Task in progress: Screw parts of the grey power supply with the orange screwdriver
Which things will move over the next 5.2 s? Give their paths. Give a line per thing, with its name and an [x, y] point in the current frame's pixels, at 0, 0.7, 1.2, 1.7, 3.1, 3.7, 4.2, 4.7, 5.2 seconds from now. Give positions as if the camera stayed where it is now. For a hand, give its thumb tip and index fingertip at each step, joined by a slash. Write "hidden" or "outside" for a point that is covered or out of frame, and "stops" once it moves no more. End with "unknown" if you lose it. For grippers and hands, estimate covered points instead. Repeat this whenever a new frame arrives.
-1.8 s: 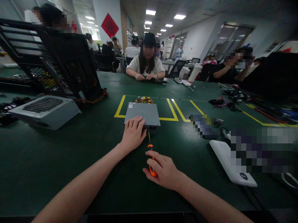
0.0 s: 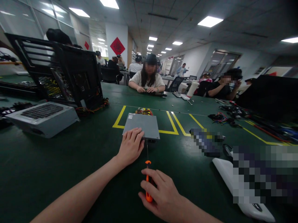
right hand: [143, 195]/[142, 186] [145, 194]/[145, 180] [143, 194]/[141, 182] [142, 194]/[138, 180] [142, 194]/[143, 178] [144, 190]/[143, 183] [143, 193]/[142, 180] [146, 189]/[147, 176] [149, 185]/[148, 179]

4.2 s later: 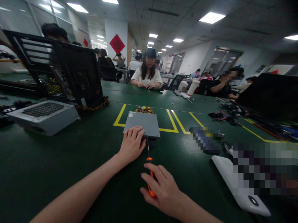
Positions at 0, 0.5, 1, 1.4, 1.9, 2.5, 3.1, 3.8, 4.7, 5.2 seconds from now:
right hand: [144, 187]/[143, 176] [146, 184]/[148, 172] [150, 181]/[149, 175] [145, 185]/[147, 175] [145, 186]/[147, 178] [145, 188]/[145, 173] [142, 188]/[144, 170] [141, 188]/[141, 171] [141, 187]/[143, 179] [141, 191]/[141, 175]

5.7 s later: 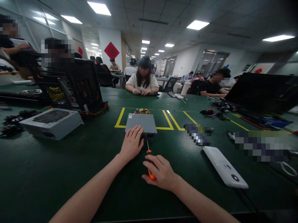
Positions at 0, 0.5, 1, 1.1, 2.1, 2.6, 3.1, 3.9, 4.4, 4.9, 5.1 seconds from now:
orange and black screwdriver: [150, 161] [151, 161] [153, 158] [153, 159] [149, 161] [148, 161] [149, 160] [148, 159] [154, 155] [152, 156] [151, 159]
right hand: [144, 176]/[145, 164] [146, 174]/[145, 161] [148, 172]/[148, 160] [147, 173]/[148, 162] [143, 176]/[143, 166] [142, 177]/[141, 164] [143, 175]/[144, 162] [150, 172]/[147, 170] [154, 168]/[152, 167] [151, 170]/[149, 165] [150, 171]/[147, 164]

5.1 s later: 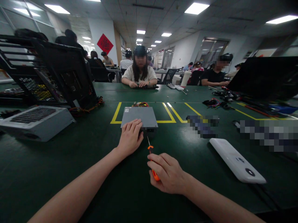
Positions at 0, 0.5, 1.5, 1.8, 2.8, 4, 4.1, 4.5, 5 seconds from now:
orange and black screwdriver: [153, 158] [153, 160] [155, 158] [155, 158] [156, 157] [164, 159] [165, 160] [169, 154] [176, 150]
left hand: [141, 132]/[144, 125] [142, 132]/[144, 125] [142, 132]/[143, 125] [142, 132]/[143, 125] [143, 131]/[143, 125] [141, 144]/[147, 141] [139, 144]/[146, 141] [138, 142]/[143, 142] [135, 142]/[142, 140]
right hand: [152, 172]/[148, 165] [149, 170]/[149, 160] [150, 172]/[152, 164] [149, 172]/[150, 161] [151, 173]/[151, 168] [163, 174]/[161, 174] [163, 174]/[161, 175] [169, 164]/[165, 163] [177, 154]/[175, 153]

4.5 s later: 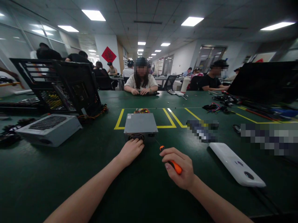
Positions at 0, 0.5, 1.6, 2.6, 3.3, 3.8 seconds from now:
orange and black screwdriver: [167, 155] [173, 152] [173, 150] [172, 151] [170, 153] [169, 153]
left hand: [140, 147]/[145, 147] [137, 146]/[144, 144] [148, 148]/[150, 148] [148, 148]/[150, 149] [148, 148]/[149, 149] [150, 151]/[149, 150]
right hand: [167, 164]/[163, 164] [174, 156]/[172, 154] [177, 146]/[174, 147] [176, 149]/[173, 149] [175, 152]/[172, 153] [172, 151]/[170, 150]

